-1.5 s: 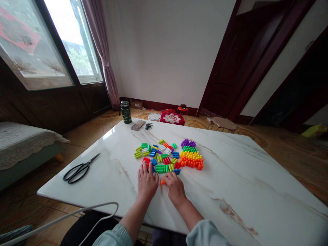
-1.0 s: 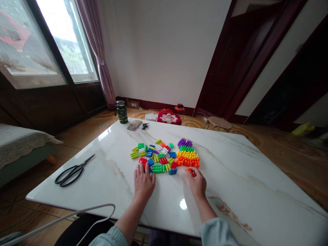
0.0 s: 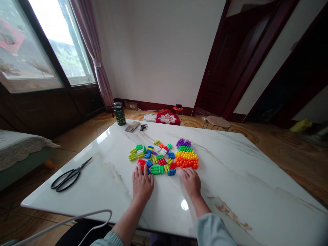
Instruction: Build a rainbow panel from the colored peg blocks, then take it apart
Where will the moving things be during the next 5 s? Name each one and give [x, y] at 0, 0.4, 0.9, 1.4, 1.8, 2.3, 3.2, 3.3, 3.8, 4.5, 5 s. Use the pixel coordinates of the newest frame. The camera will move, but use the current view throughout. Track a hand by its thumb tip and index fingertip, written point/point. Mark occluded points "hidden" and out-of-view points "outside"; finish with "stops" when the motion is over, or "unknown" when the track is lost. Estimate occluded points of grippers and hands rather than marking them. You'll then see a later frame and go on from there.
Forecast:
blue peg block: [172, 173] [172, 173] [172, 173] [172, 173] [172, 173] [172, 173] [172, 173] [172, 173] [170, 174] [171, 162] [172, 156]
right hand: [183, 171]/[182, 170] [183, 172]/[182, 169] [185, 173]/[182, 170] [185, 173]/[181, 172] [185, 173]/[181, 172] [185, 173]/[182, 172] [185, 173]/[182, 172] [185, 173]/[182, 172] [169, 174]/[167, 172] [169, 148]/[163, 146] [163, 151]/[159, 147]

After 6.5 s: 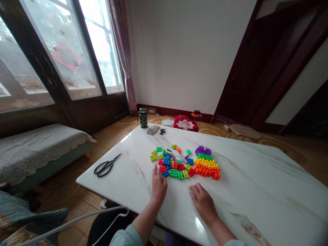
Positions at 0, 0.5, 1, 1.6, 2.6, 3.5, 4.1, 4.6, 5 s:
green peg block: [179, 175] [179, 175] [179, 175] [179, 175] [179, 175] [181, 176] [181, 180] [191, 189] [193, 188]
red peg block: [163, 168] [163, 168] [163, 166] [162, 161] [181, 167] stops
bunch of lime peg blocks: [154, 156] [154, 156] [154, 156] [154, 156] [162, 161] stops
left hand: [161, 177]/[161, 166] [163, 171]/[164, 158] [164, 170]/[163, 162] [165, 165]/[162, 160] [164, 148]/[165, 147] [180, 180]/[181, 172] [182, 181]/[184, 175] [192, 192]/[193, 191] [193, 192]/[194, 190]
right hand: [192, 192]/[189, 189] [192, 192]/[189, 189] [193, 192]/[189, 189] [193, 192]/[189, 189] [193, 192]/[189, 188] [193, 192]/[190, 189] [193, 192]/[190, 190] [194, 193]/[189, 183] [197, 191]/[190, 182]

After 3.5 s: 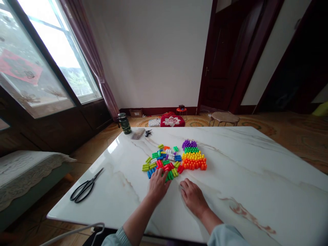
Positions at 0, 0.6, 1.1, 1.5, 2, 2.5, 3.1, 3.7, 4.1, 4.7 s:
green peg block: [170, 176] [171, 180] [182, 186] [183, 186] [179, 184] [181, 183] [184, 180] [186, 181] [180, 181] [177, 179]
left hand: [170, 180]/[169, 171] [172, 181]/[172, 174] [183, 190]/[184, 188] [184, 190]/[184, 187] [167, 175]/[167, 172] [169, 178]/[170, 176] [167, 178]/[170, 173] [169, 178]/[170, 175] [168, 182]/[170, 173] [167, 181]/[170, 172]
right hand: [184, 189]/[180, 187] [184, 189]/[180, 188] [185, 189]/[179, 181] [187, 188]/[179, 180] [184, 186]/[181, 185] [186, 185]/[183, 185] [189, 185]/[185, 182] [192, 183]/[188, 180] [184, 184]/[180, 178] [180, 182]/[176, 176]

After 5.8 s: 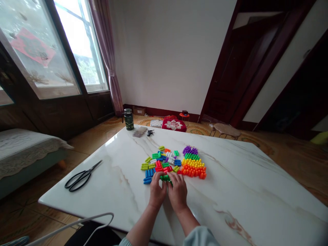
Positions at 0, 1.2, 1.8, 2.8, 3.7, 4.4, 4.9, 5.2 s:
green peg block: [169, 178] [190, 178] stops
green peg block: [163, 178] [168, 179] [168, 179] [171, 182] [195, 178] stops
lime peg block: [173, 176] [173, 176] [173, 176] [173, 176] [173, 176] [172, 176] [173, 184] [178, 186]
left hand: [163, 181]/[165, 176] [167, 183]/[169, 176] [167, 184]/[169, 177] [168, 187]/[172, 180] [170, 184]/[172, 185] [167, 182]/[170, 176] [167, 181]/[171, 180] [166, 181]/[170, 180]
right hand: [171, 181]/[167, 173] [192, 182]/[193, 177] [192, 180]/[193, 180] [174, 185]/[172, 182] [198, 183]/[196, 183] [174, 181]/[171, 171] [176, 188]/[173, 186] [179, 189]/[178, 185]

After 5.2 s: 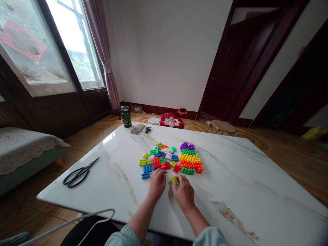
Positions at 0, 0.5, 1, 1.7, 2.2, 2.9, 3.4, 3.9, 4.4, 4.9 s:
lime peg block: [175, 180] [202, 175] [199, 174] stops
bunch of lime peg blocks: [145, 161] [145, 161] [145, 161] [145, 161] [149, 160] [150, 159] [148, 159] [151, 153] [173, 176] [169, 179]
left hand: [164, 175]/[168, 174] [164, 175]/[168, 174] [164, 175]/[167, 174] [163, 175]/[167, 174] [150, 163]/[152, 156] [152, 164]/[149, 155] [150, 160]/[150, 157] [153, 157]/[155, 153] [175, 178]/[178, 170] [159, 164]/[159, 164]
right hand: [176, 183]/[175, 179] [200, 175]/[201, 175] [200, 174]/[202, 173] [192, 181]/[194, 186] [187, 183]/[189, 187] stops

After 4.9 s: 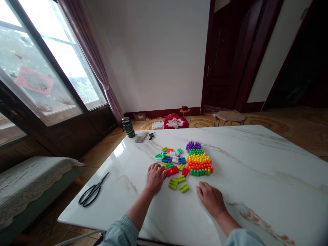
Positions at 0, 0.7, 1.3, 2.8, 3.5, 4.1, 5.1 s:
bunch of lime peg blocks: [178, 184] [178, 184] [178, 184] [178, 184] [178, 184] [178, 184] [196, 157]
lime peg block: [165, 149] [165, 149] [165, 149] [167, 148] [182, 193] [179, 208] [184, 189]
left hand: [166, 171]/[166, 170] [164, 171]/[169, 164] [164, 169]/[166, 163] [168, 152]/[169, 148] [183, 191]/[181, 186] [176, 198]/[178, 195] [196, 166]/[196, 163]
right hand: [199, 186]/[200, 191] [199, 187]/[200, 190] [199, 186]/[200, 190] [199, 187]/[200, 192] [199, 186]/[200, 189] [192, 217]/[188, 189] [201, 161]/[200, 160]

